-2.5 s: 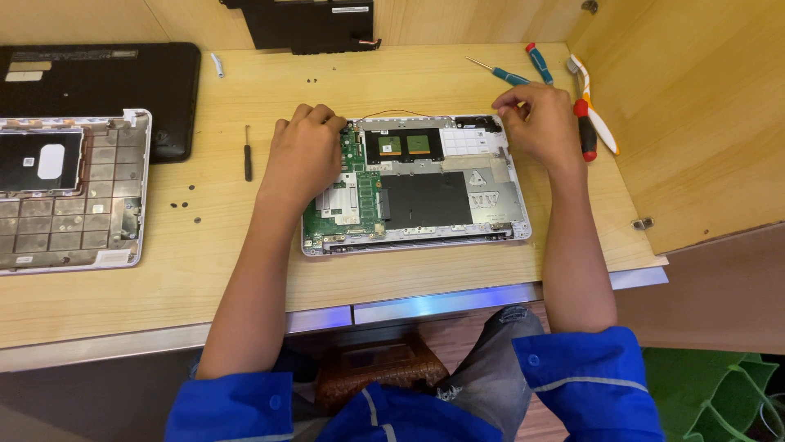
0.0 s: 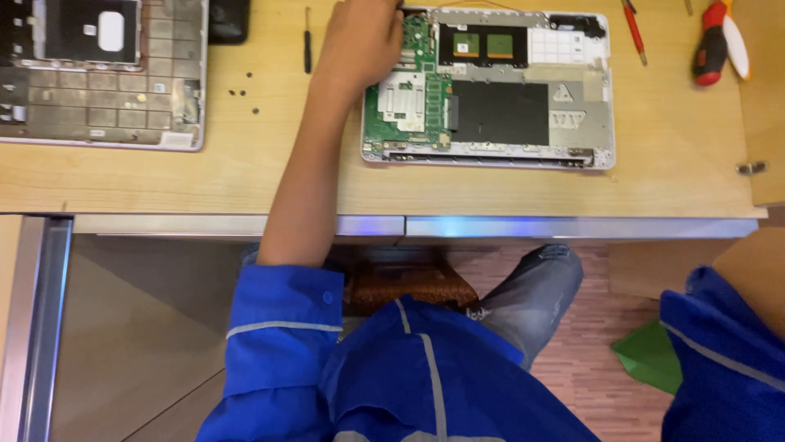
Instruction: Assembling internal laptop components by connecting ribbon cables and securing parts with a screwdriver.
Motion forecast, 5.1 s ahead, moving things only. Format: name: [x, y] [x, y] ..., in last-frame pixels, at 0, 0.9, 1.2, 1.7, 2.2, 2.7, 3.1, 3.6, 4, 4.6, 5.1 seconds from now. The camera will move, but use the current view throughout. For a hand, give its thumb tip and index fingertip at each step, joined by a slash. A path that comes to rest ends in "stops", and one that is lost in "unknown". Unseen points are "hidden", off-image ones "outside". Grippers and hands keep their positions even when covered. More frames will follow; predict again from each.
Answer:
slim red precision screwdriver: [634, 29] [634, 29] [634, 29] outside outside outside outside outside outside outside outside
tiny black screw: [249, 75] [249, 75] [249, 75] [249, 75] [249, 75] [249, 75] [249, 75] [249, 75] [249, 75] [354, 26] outside
left hand: [392, 15]/[391, 20] outside outside outside outside outside outside outside [237, 53]/[237, 50] [226, 57]/[240, 66] outside

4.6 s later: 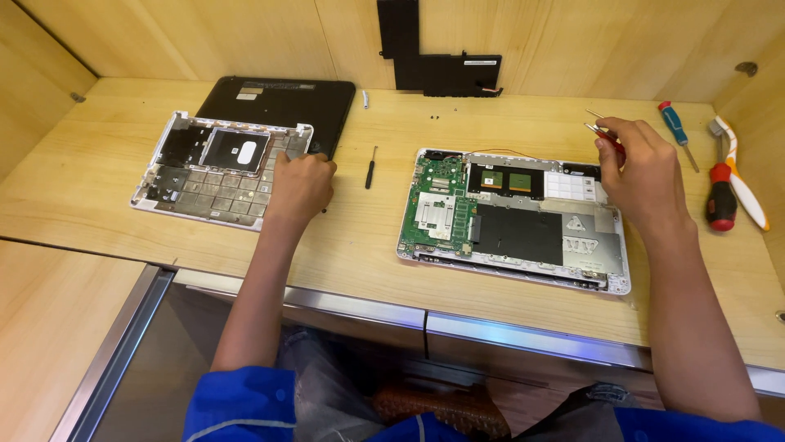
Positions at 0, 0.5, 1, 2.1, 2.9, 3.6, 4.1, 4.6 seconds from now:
slim red precision screwdriver: [613, 142] [570, 149] [545, 166] [570, 147] [617, 142] [596, 148] [589, 143] [582, 142]
tiny black screw: [400, 165] [480, 144] [503, 155] [541, 136] [580, 156] [572, 166] hidden hidden
left hand: [310, 180]/[319, 186] [479, 147]/[478, 142] [501, 160]/[501, 156] [465, 147]/[467, 147] [456, 157]/[457, 160] [458, 159]/[457, 160] [458, 160]/[458, 161] [577, 143]/[571, 126]
right hand: [606, 141]/[601, 123] [556, 150]/[551, 138] [533, 166]/[527, 158] [567, 152]/[563, 144] [620, 131]/[618, 132] [586, 142]/[587, 146] [574, 144]/[584, 146] [571, 139]/[584, 148]

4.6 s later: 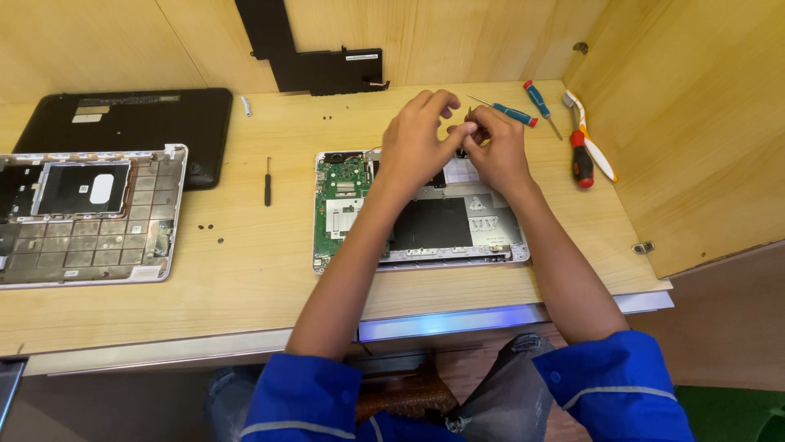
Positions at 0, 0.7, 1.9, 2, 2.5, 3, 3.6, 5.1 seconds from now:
slim red precision screwdriver: [467, 126] [478, 125] [468, 127] [466, 127] [465, 129] [470, 131] [487, 106] [483, 111]
tiny black screw: [210, 227] [210, 227] [210, 227] [210, 227] [210, 227] [210, 227] [210, 227] [439, 127]
left hand: [463, 130]/[454, 114] [479, 118]/[483, 116] [459, 129]/[486, 109] [460, 125]/[482, 106] [470, 120]/[473, 119] [465, 124]/[477, 123] [306, 159]/[309, 158] [432, 126]/[439, 128]
right hand: [457, 124]/[470, 132] [461, 130]/[464, 116] [465, 136]/[459, 130] [467, 135]/[461, 134] [463, 135]/[456, 114] [474, 136]/[466, 124] [482, 111]/[488, 103] [483, 108]/[492, 100]

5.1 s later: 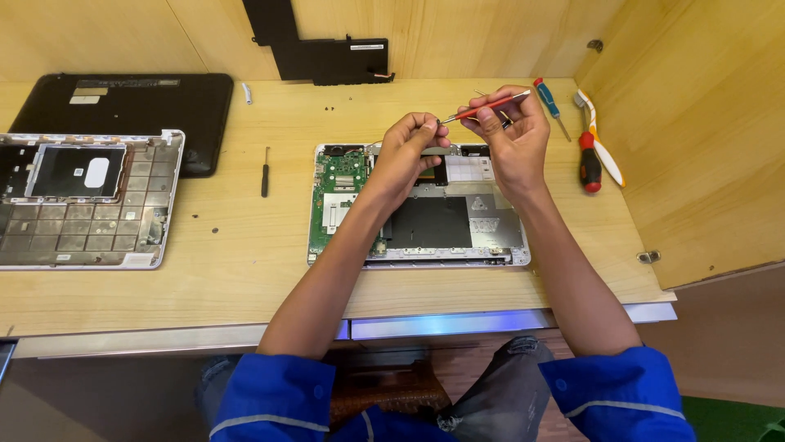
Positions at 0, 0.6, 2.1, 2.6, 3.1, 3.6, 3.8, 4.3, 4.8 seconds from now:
slim red precision screwdriver: [483, 108] [480, 112] [520, 119] [521, 118] [520, 124] [517, 125] [522, 122] [519, 124] [516, 125]
tiny black screw: [439, 123] [439, 127] [504, 147] [507, 146] [506, 147] hidden hidden hidden hidden
left hand: [431, 122]/[439, 124] [434, 129]/[441, 130] [436, 153]/[442, 155] [436, 155]/[442, 155] [437, 156]/[441, 156] [518, 130]/[507, 114] [526, 123]/[521, 117] [529, 123]/[524, 110] [524, 126]/[527, 108]
right hand: [483, 105]/[494, 98] [476, 112]/[489, 104] [511, 121]/[517, 119] [513, 124]/[518, 122] [506, 130]/[521, 126] [513, 127]/[520, 133] [517, 129]/[524, 137] [516, 129]/[519, 107] [508, 133]/[517, 109]

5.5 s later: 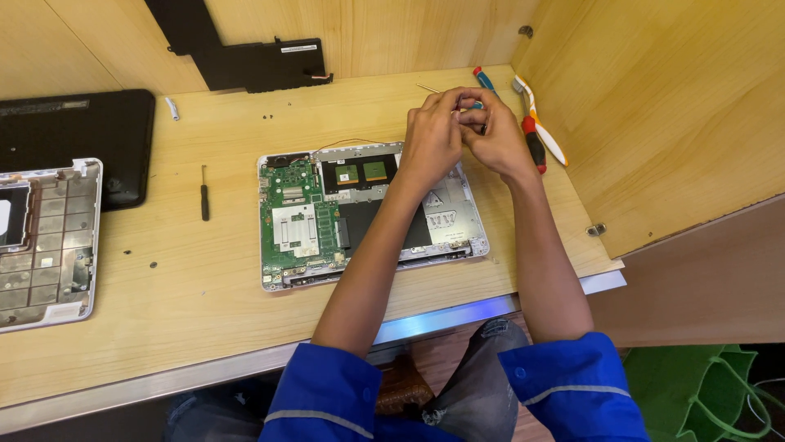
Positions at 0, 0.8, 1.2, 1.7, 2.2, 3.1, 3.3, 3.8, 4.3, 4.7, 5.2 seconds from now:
slim red precision screwdriver: [456, 117] [456, 116] [456, 118] [454, 108] [460, 104] [418, 131] [408, 142] [402, 144] [396, 153] [470, 100] [350, 103]
tiny black screw: [153, 264] [153, 264] [153, 264] [153, 264] [224, 223] [351, 149] [359, 150] [362, 149] [361, 156] [421, 110] [337, 138]
left hand: [455, 115]/[468, 95] [462, 112]/[462, 102] [457, 111]/[464, 105] [440, 122]/[448, 81] [137, 245]/[142, 243] [336, 146]/[346, 147] [353, 148]/[362, 150] [357, 149]/[366, 154] [356, 155]/[365, 162] [334, 144]/[348, 153] [271, 146]/[275, 147]
right hand: [454, 129]/[455, 93] [449, 125]/[453, 98] [454, 125]/[456, 106] [454, 120]/[449, 90] [451, 107]/[458, 102] [418, 131]/[427, 122] [407, 143]/[418, 132] [402, 148]/[412, 138] [393, 158]/[402, 149] [468, 98]/[476, 93] [345, 101]/[348, 98]

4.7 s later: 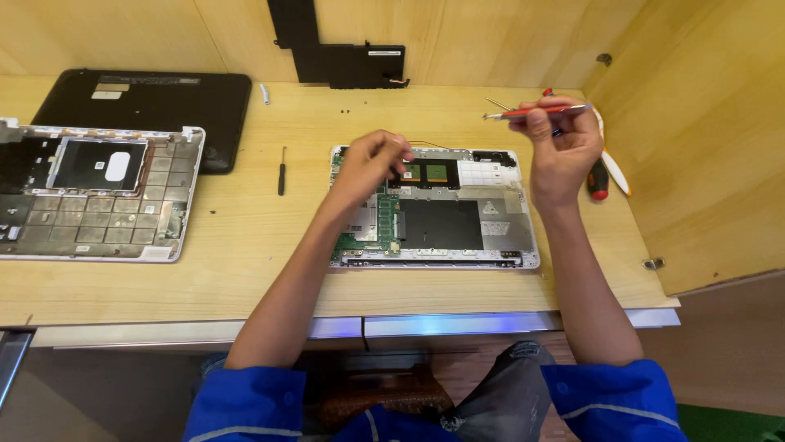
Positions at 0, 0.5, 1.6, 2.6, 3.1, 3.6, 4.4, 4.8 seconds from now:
slim red precision screwdriver: [534, 112] [419, 103] [382, 121] [378, 126] [379, 124] [378, 124] [373, 123] [379, 119]
tiny black screw: [485, 117] [402, 133] [373, 146] [370, 148] [369, 148] [369, 148] hidden hidden
left hand: [397, 139]/[408, 149] [338, 136]/[341, 137] [358, 156]/[362, 153] [356, 155]/[360, 154] [356, 155]/[359, 155] [355, 154]/[358, 154] [375, 115]/[365, 110] [379, 111]/[379, 108]
right hand: [533, 110]/[540, 106] [415, 101]/[418, 98] [376, 126]/[378, 122] [372, 127]/[376, 125] [372, 125]/[377, 125] [373, 124]/[377, 124] [376, 125]/[377, 125] [376, 123]/[384, 123]

